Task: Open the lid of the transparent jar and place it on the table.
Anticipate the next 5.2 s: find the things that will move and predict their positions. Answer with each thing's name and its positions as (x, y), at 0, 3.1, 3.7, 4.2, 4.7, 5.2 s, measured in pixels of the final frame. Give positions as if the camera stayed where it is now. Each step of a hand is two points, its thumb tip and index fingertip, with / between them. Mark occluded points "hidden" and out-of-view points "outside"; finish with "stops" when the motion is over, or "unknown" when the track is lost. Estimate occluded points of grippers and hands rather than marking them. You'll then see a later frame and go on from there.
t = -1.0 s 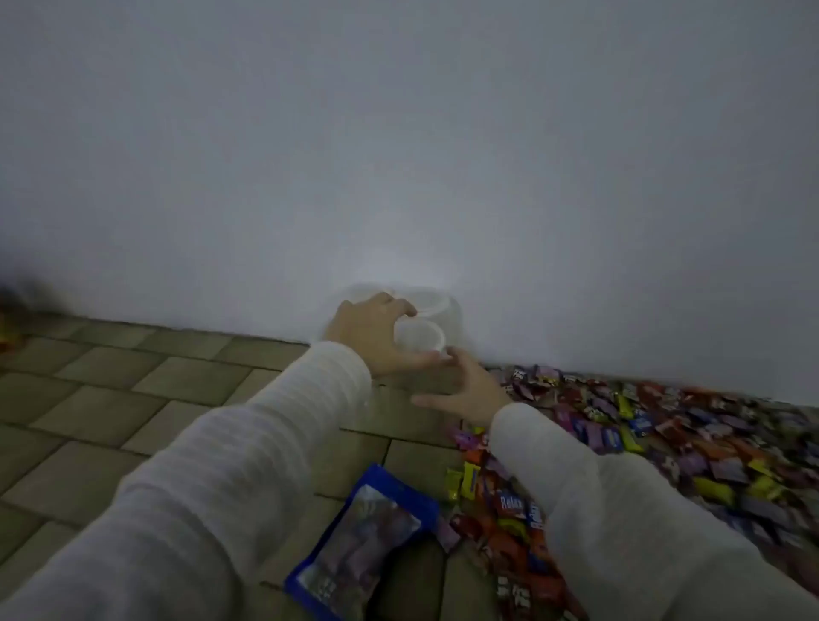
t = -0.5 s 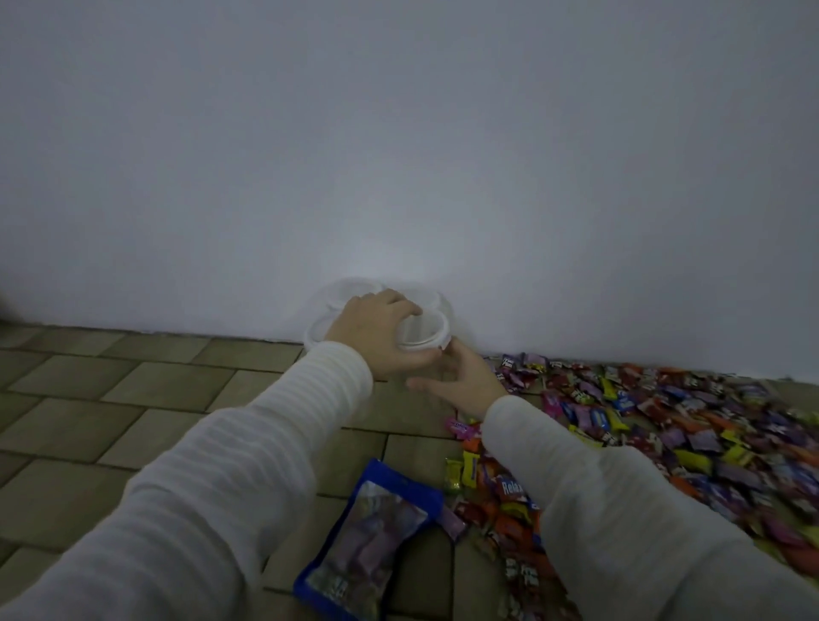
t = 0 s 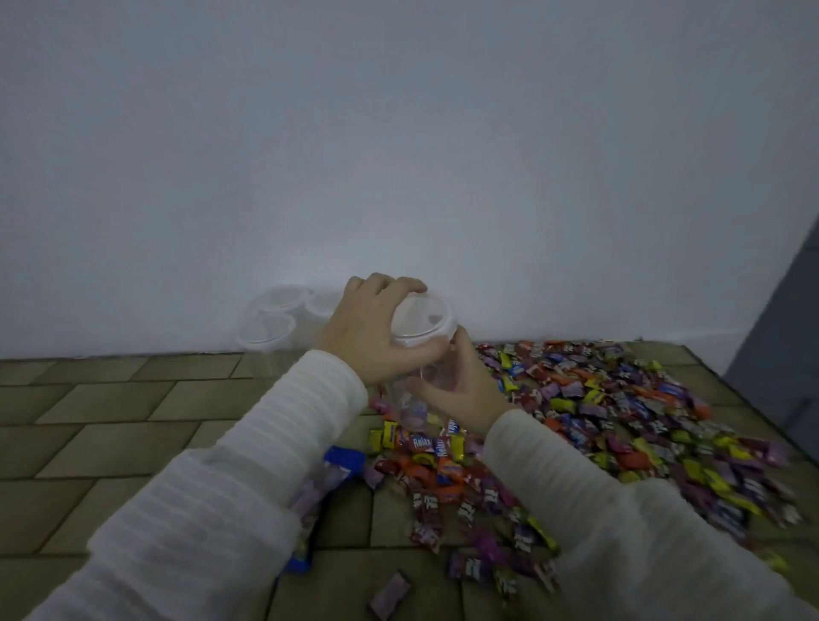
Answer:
transparent plastic jar: (420, 369) (595, 551) (569, 557) (571, 545) (571, 543) (566, 535)
clear jar lid with white rim: (421, 319) (730, 606) (627, 540) (691, 583) (622, 548) outside
left hand: (446, 342)/(427, 292) (706, 604)/(670, 525) (588, 506)/(582, 524) outside/(676, 560) (583, 503)/(546, 464) (471, 620)/(472, 618)
right hand: (407, 380)/(425, 328) outside/(603, 565) outside/(590, 526) outside/(598, 555) outside/(614, 538) outside/(599, 536)

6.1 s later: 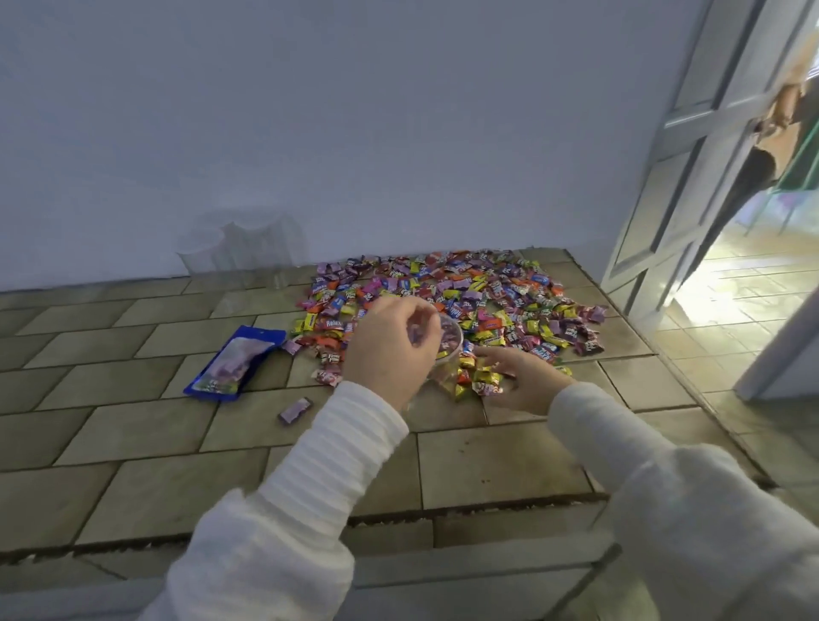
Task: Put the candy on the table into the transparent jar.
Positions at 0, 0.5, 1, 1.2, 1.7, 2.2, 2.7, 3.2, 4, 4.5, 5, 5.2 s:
handful of wrapped candies: hidden hidden hidden hidden (519, 325) (508, 314) (501, 280) (456, 240) (407, 292) (406, 307) hidden hidden
handful of wrapped candies: hidden hidden hidden hidden (543, 304) (543, 292) (541, 273) (491, 247) (445, 269) (440, 276) (441, 271) (443, 270)
left hand: (435, 311)/(434, 309) (576, 347)/(560, 333) (578, 355)/(557, 327) (564, 344)/(543, 323) (542, 334)/(533, 324) (516, 320)/(518, 309) (503, 280)/(501, 272) (457, 228)/(449, 222) (411, 284)/(421, 284) (425, 293)/(421, 302) (373, 303)/(427, 322) (367, 305)/(430, 321)
right hand: (484, 399)/(471, 347) (577, 342)/(565, 330) (557, 318)/(575, 295) (540, 312)/(547, 295) (528, 306)/(535, 302) (534, 283)/(534, 286) (532, 255)/(526, 262) (488, 216)/(477, 224) (443, 235)/(437, 243) (437, 240)/(430, 247) (438, 238)/(430, 248) (429, 236)/(425, 244)

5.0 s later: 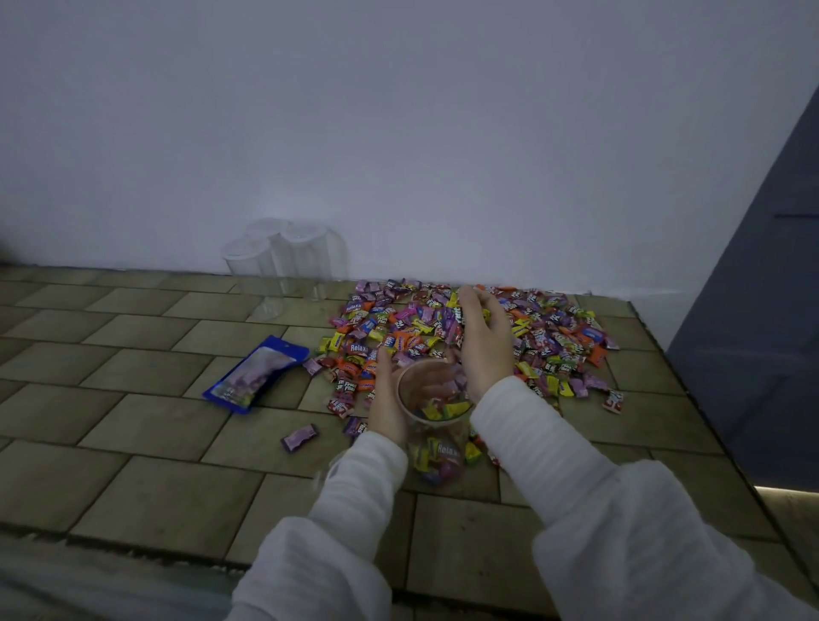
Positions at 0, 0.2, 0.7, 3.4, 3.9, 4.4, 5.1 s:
handful of wrapped candies: hidden hidden hidden (327, 380) (329, 378) (332, 375) (315, 327)
handful of wrapped candies: hidden hidden hidden (395, 383) (388, 377) (375, 374) (347, 299)
right hand: (467, 286)/(457, 295) (456, 284)/(452, 290) (422, 312)/(432, 298) (367, 391)/(387, 368) (365, 372)/(382, 362) (369, 373)/(372, 368) (363, 273)/(348, 284)

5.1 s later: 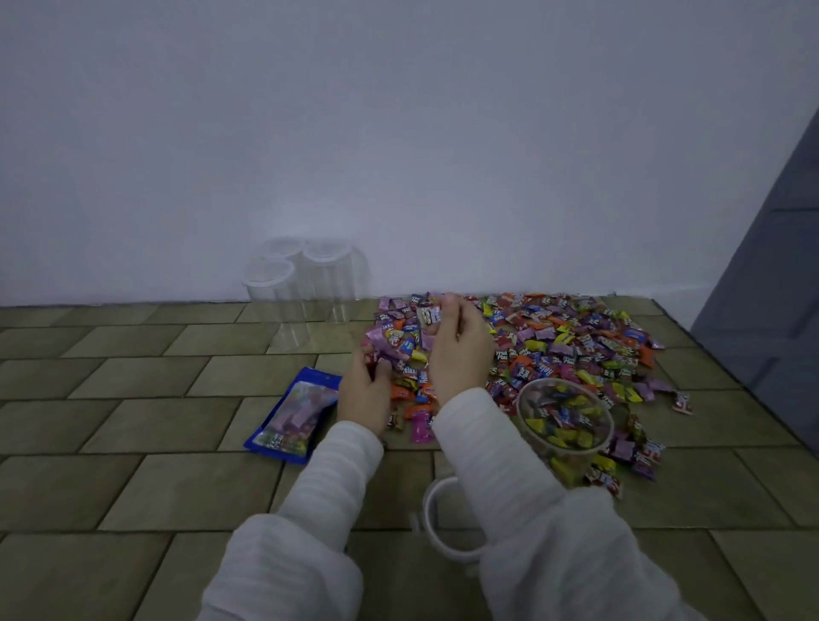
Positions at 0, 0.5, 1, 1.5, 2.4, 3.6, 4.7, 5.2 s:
handful of wrapped candies: (380, 356) (477, 335) (536, 363) (540, 370) hidden hidden hidden hidden
handful of wrapped candies: (435, 324) (590, 306) (607, 335) (605, 339) (599, 340) (574, 354) hidden hidden
left hand: (385, 358)/(388, 359) (491, 334)/(490, 320) (545, 371)/(555, 380) (574, 364)/(556, 376) (529, 349)/(557, 362) (514, 352)/(547, 383) (395, 429)/(378, 394) (403, 430)/(387, 391)
right hand: (453, 294)/(433, 307) (631, 275)/(591, 278) (647, 311)/(611, 312) (642, 310)/(613, 312) (633, 310)/(604, 317) (579, 320)/(559, 337) (438, 427)/(434, 404) (444, 433)/(440, 403)

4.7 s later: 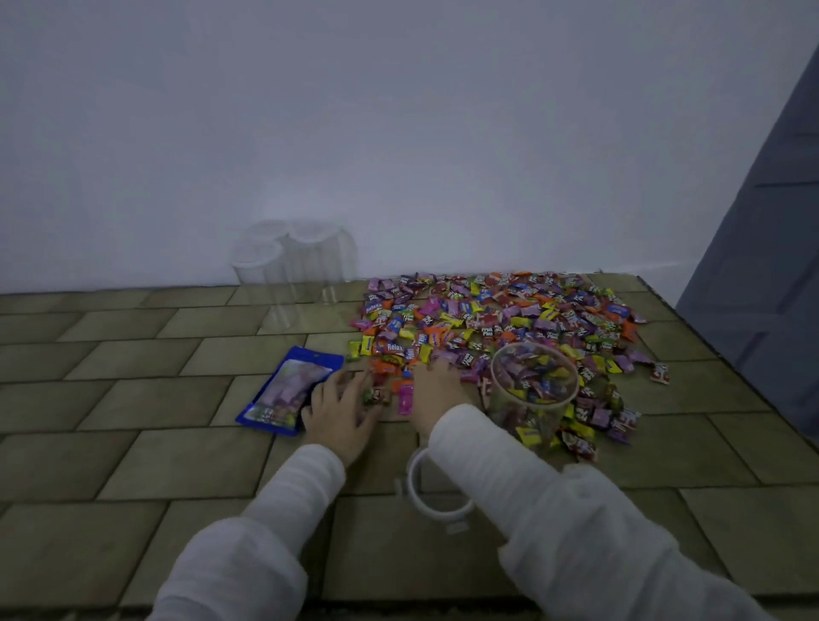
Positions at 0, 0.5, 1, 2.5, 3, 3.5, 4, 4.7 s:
handful of wrapped candies: hidden hidden (368, 361) (372, 354) (393, 312) (467, 295) (505, 322) (523, 329)
handful of wrapped candies: hidden hidden (442, 360) (424, 334) (457, 273) (550, 269) (566, 286) (572, 298)
left hand: (379, 402)/(364, 370) (388, 403)/(373, 367) (405, 378)/(384, 341) (384, 342)/(384, 348) (405, 301)/(410, 315) (497, 279)/(496, 287) (531, 310)/(529, 324) (540, 326)/(524, 349)
right hand: (420, 398)/(417, 377) (428, 405)/(425, 378) (409, 372)/(430, 346) (406, 326)/(417, 326) (433, 259)/(441, 264) (556, 238)/(544, 254) (581, 258)/(564, 272) (581, 259)/(568, 274)

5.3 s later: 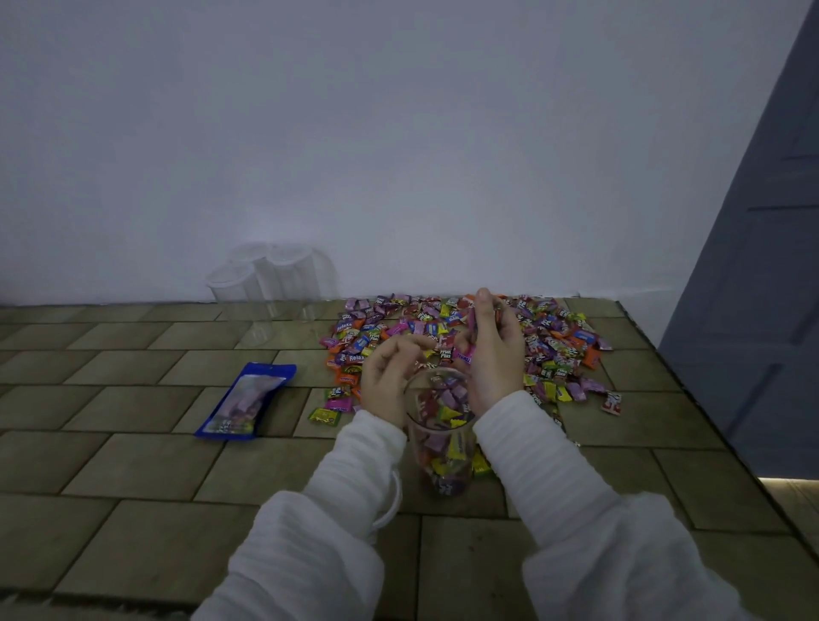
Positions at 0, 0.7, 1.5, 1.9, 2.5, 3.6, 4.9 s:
transparent plastic jar: (443, 431) (440, 427) (405, 429) (403, 429) (396, 418) stops
handful of wrapped candies: (473, 329) (446, 338) (401, 351) (397, 364) hidden hidden hidden
left hand: (424, 348)/(427, 368) (409, 350)/(457, 372) (375, 352)/(426, 380) (382, 351)/(423, 371) (374, 345)/(402, 355) (622, 399)/(597, 363) (559, 371)/(550, 350)
right hand: (481, 290)/(472, 305) (416, 320)/(418, 325) (381, 345)/(383, 350) (377, 363)/(366, 347) (398, 340)/(390, 337) (608, 341)/(598, 341) (542, 325)/(547, 325)

